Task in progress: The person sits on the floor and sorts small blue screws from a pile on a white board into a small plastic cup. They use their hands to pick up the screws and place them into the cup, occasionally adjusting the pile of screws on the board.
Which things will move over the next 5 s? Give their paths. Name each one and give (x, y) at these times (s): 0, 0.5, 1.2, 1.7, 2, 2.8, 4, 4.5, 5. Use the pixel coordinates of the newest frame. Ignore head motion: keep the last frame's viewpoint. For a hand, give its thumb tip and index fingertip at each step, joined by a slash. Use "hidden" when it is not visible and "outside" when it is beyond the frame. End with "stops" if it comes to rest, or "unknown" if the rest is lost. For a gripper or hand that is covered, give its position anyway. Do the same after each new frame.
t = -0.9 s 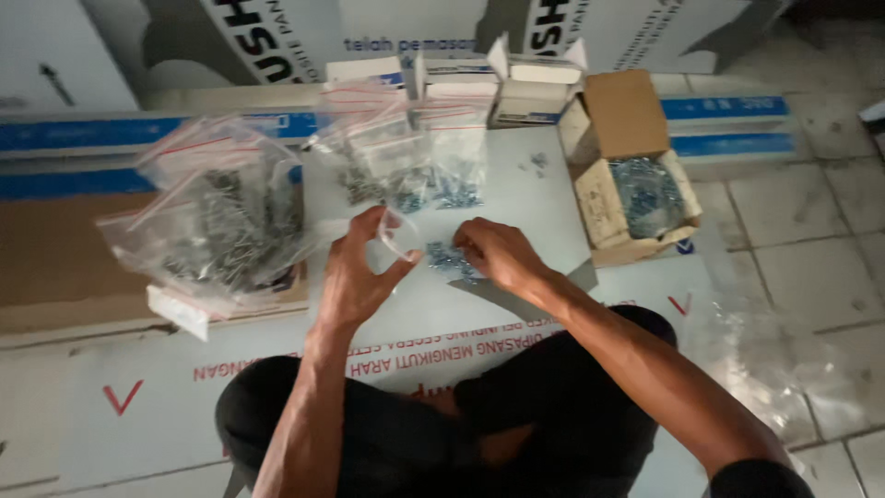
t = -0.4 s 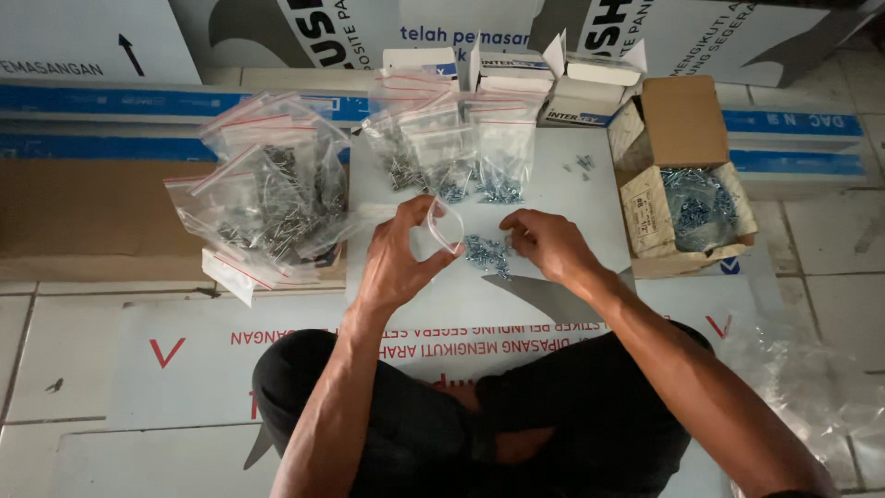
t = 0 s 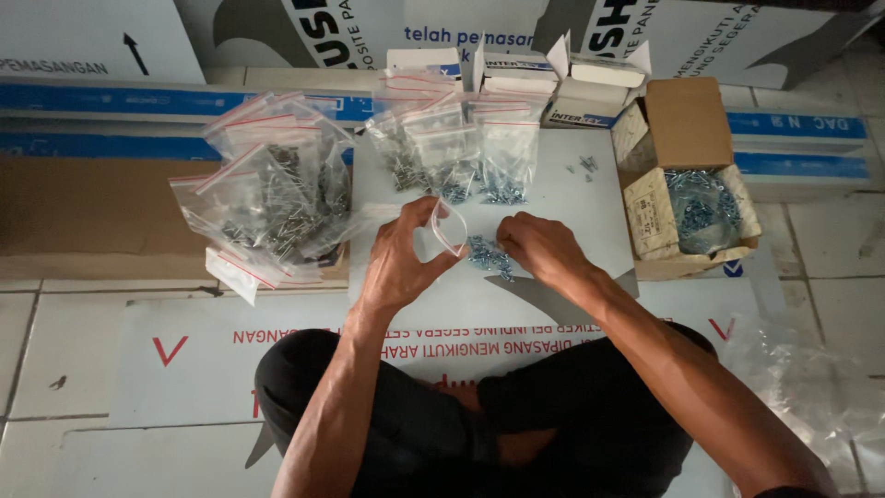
right hand: (505, 240)/(500, 234) (476, 218)/(475, 212) (515, 240)/(506, 228) (518, 248)/(512, 242) (522, 250)/(516, 238) (446, 235)/(441, 221) (518, 243)/(515, 233) (459, 222)/(459, 213) (505, 266)/(502, 245)

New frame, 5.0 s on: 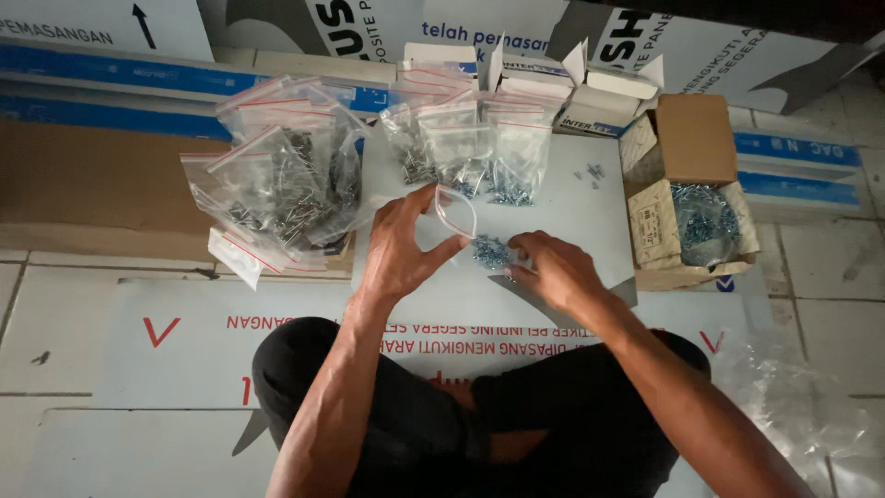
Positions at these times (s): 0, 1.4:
right hand: (512, 268)/(510, 246) (528, 236)/(527, 228)

